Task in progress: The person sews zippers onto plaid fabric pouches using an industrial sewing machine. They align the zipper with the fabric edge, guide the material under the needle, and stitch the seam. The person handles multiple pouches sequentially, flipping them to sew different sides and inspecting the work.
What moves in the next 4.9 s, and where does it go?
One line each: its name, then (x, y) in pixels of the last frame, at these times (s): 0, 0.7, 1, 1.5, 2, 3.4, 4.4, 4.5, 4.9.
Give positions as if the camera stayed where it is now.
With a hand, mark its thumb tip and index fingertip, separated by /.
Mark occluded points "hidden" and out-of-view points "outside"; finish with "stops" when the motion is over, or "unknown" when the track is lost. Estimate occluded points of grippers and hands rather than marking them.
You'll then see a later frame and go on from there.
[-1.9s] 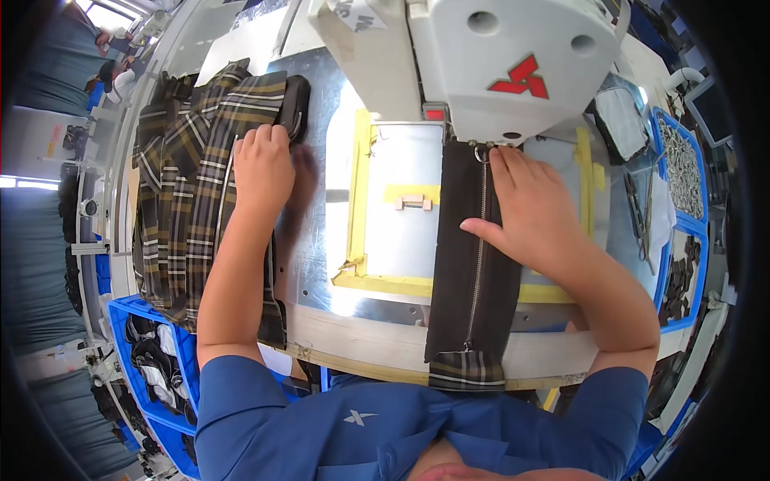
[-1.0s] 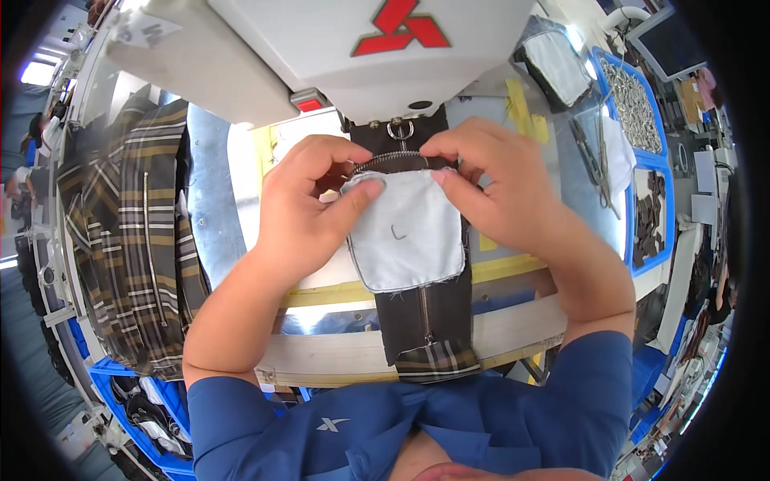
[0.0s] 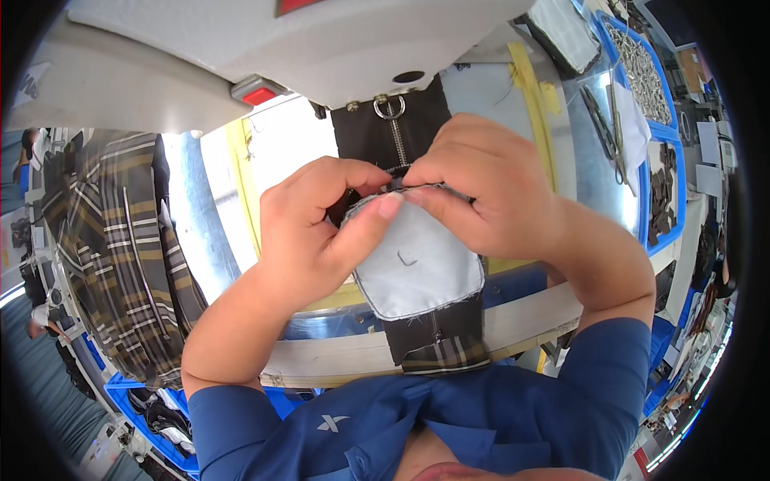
small black zip pouch with white lining: (415, 253) (414, 254) (415, 253) (400, 211) (396, 179) (413, 164) (426, 157) (430, 159) (416, 159)
left hand: (385, 200)/(377, 184) (382, 207)/(376, 194) (377, 206)/(374, 193) (361, 148)/(348, 150) (351, 110)/(333, 92) (348, 115)/(330, 91) (352, 112)/(332, 83) (351, 113)/(331, 84) (319, 134)/(306, 110)
right hand: (417, 194)/(417, 183) (422, 198)/(417, 186) (419, 197)/(417, 181) (410, 136)/(419, 130) (402, 92)/(415, 92) (412, 84)/(429, 83) (416, 85)/(438, 86) (420, 87)/(443, 88) (405, 87)/(426, 86)

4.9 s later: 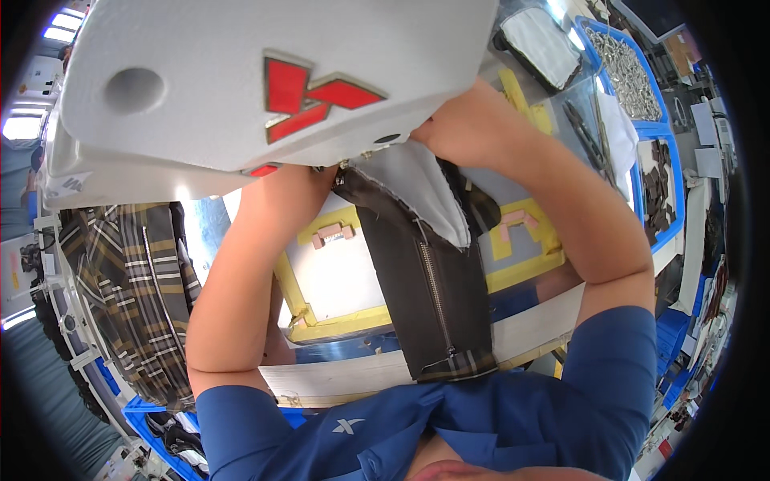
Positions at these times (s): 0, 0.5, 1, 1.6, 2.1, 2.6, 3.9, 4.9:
small black zip pouch with white lining: (415, 190) (419, 198) (412, 200) (403, 198) (404, 194) (414, 191) (465, 191) outside
long black and plaid zipper panel: (427, 269) (427, 269) (427, 269) (427, 269) (427, 269) (427, 269) (474, 321) hidden
left hand: (325, 172)/(312, 150) (410, 268)/(384, 222) (394, 268)/(396, 189) (389, 268)/(378, 196) (379, 261)/(372, 212) (391, 273)/(393, 203) (427, 243)/(403, 241) (506, 473)/(551, 465)
right hand: (401, 124)/(421, 120) (415, 127)/(426, 123) (405, 123)/(420, 117) (414, 122)/(415, 115) (405, 131)/(389, 108) (415, 121)/(404, 108) (508, 193)/(512, 162) (511, 417)/(483, 382)

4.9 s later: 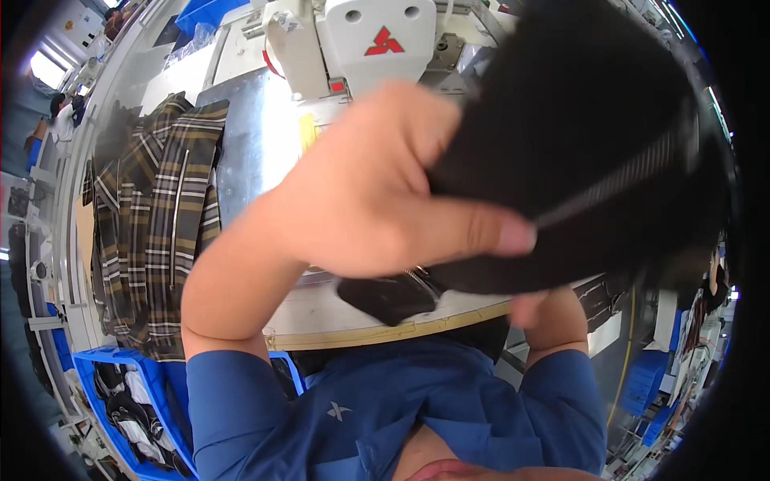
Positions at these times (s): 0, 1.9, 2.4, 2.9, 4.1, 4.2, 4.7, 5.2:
small black zip pouch with white lining: (387, 296) (425, 283) (432, 282) (434, 281) (432, 257) (432, 258) (436, 273) (431, 264)
long black and plaid zipper panel: (577, 168) (417, 191) (429, 201) (420, 199) (407, 180) (405, 185) (396, 205) (413, 224)
left hand: (484, 247)/(505, 194) (428, 181)/(426, 149) (415, 222)/(430, 194) (399, 230)/(428, 220) (397, 204)/(414, 201) (394, 205)/(412, 198) (416, 226)/(423, 236) (393, 213)/(418, 204)
right hand: (483, 301)/(451, 256) (448, 143)/(436, 123) (443, 189)/(437, 130) (429, 194)/(421, 130) (455, 181)/(440, 123) (460, 190)/(445, 149) (449, 204)/(442, 190) (448, 208)/(438, 187)

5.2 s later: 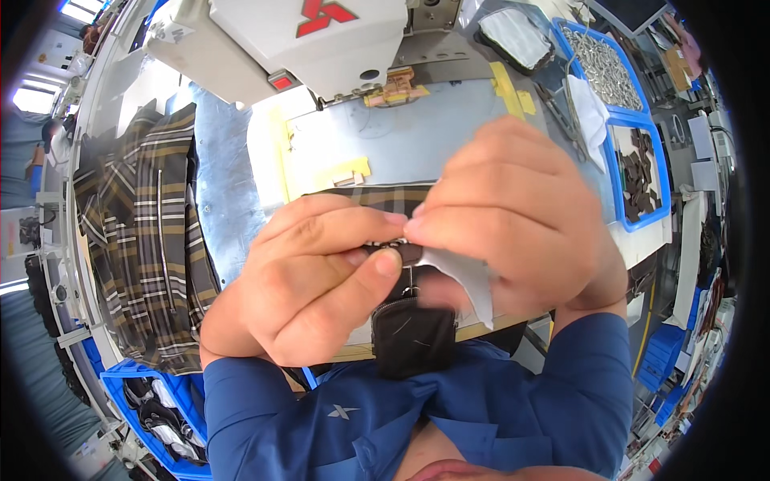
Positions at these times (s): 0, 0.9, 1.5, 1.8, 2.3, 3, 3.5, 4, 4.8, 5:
small black zip pouch with white lining: (414, 338) (399, 346) (401, 350) (409, 344) (408, 339) (410, 340) (429, 350) (440, 338) (430, 303) (430, 302)
long black and plaid zipper panel: (405, 250) (392, 228) (407, 281) (406, 232) (405, 243) (404, 240) (422, 214) (423, 205) (423, 193) (424, 192)
left hand: (371, 253)/(394, 264) (365, 286)/(368, 263) (393, 266)/(390, 256) (361, 271)/(399, 135) (419, 203)/(417, 179) (420, 194)/(415, 182) (416, 135)/(402, 123) (415, 199)/(400, 125) (421, 210)/(409, 130) (421, 212)/(408, 132)
right hand: (444, 253)/(428, 227) (440, 274)/(434, 270) (439, 268)/(443, 267) (442, 190)/(441, 170) (440, 198)/(441, 169) (428, 188)/(427, 163) (427, 123)/(436, 130) (417, 121)/(438, 121) (422, 180)/(420, 136) (421, 176)/(418, 138)

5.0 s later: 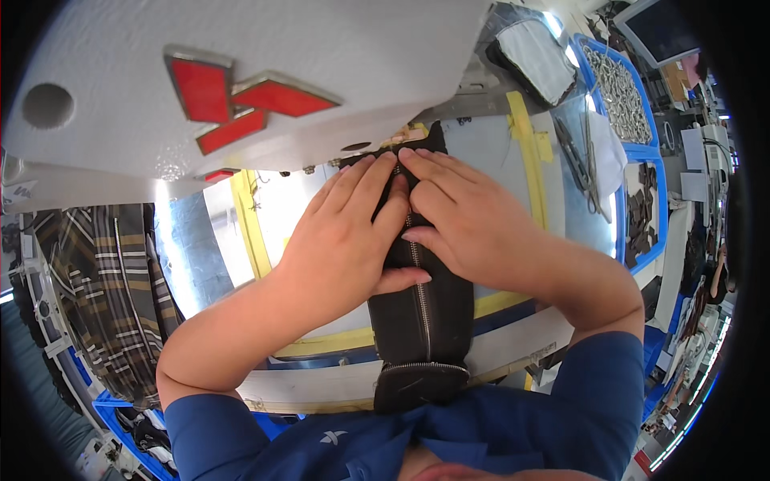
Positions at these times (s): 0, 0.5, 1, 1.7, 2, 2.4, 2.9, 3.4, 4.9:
small black zip pouch with white lining: (420, 385) (423, 384) (422, 388) (416, 387) (414, 391) (410, 391) (407, 389) (407, 390) (391, 394)
long black and plaid zipper panel: (417, 257) (417, 261) (418, 265) (410, 254) (423, 259) (422, 259) (425, 261) (424, 262) (395, 268)
small dark fabric tab: hidden hidden hidden hidden hidden hidden (393, 165) (391, 160) (366, 161)
left hand: (412, 274)/(402, 182) (413, 273)/(401, 181) (408, 273)/(399, 180) (395, 260)/(390, 173) (417, 265)/(405, 181) (419, 273)/(407, 195) (416, 275)/(414, 219) (417, 262)/(403, 200) (392, 242)/(359, 186)
right hand: (415, 237)/(415, 191) (417, 223)/(414, 187) (416, 222)/(413, 183) (634, 192)/(637, 190) (649, 170)/(652, 175) (444, 148)/(440, 134) (421, 183)/(416, 168) (425, 183)/(412, 167) (409, 185)/(384, 168)

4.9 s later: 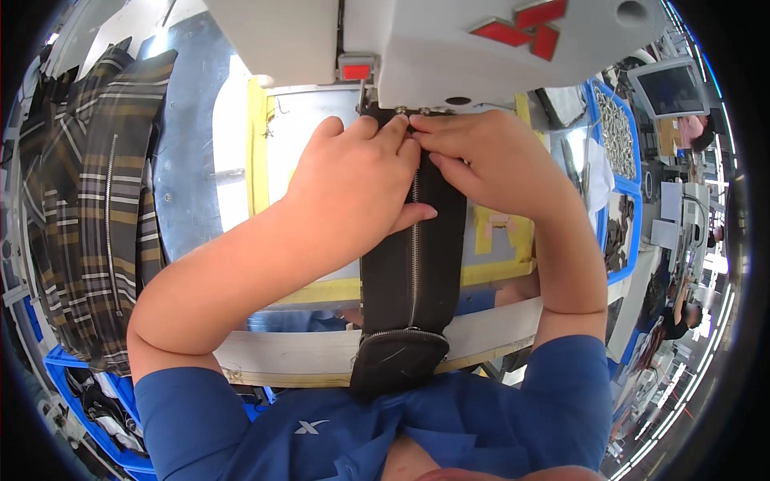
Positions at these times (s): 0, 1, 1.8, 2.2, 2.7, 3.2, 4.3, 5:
small black zip pouch with white lining: (398, 362) (397, 358) (416, 362) stops
long black and plaid zipper panel: (415, 234) (408, 233) (422, 227) (435, 230) (438, 230) (439, 229) (440, 225) (437, 230)
small dark fabric tab: (408, 130) hidden hidden hidden hidden (434, 145) hidden (438, 138)
left hand: (415, 210)/(396, 151) (410, 212)/(387, 155) (408, 216)/(410, 148) (425, 220)/(423, 155) (430, 230)/(441, 165) (426, 233)/(432, 158) (423, 224)/(430, 152) (421, 213)/(427, 146)
right hand: (444, 159)/(423, 140) (434, 159)/(419, 140) (583, 122)/(582, 113) (606, 155)/(609, 146) (474, 153)/(470, 145) (459, 149)/(451, 139) (457, 160)/(449, 141) (450, 151)/(447, 132)

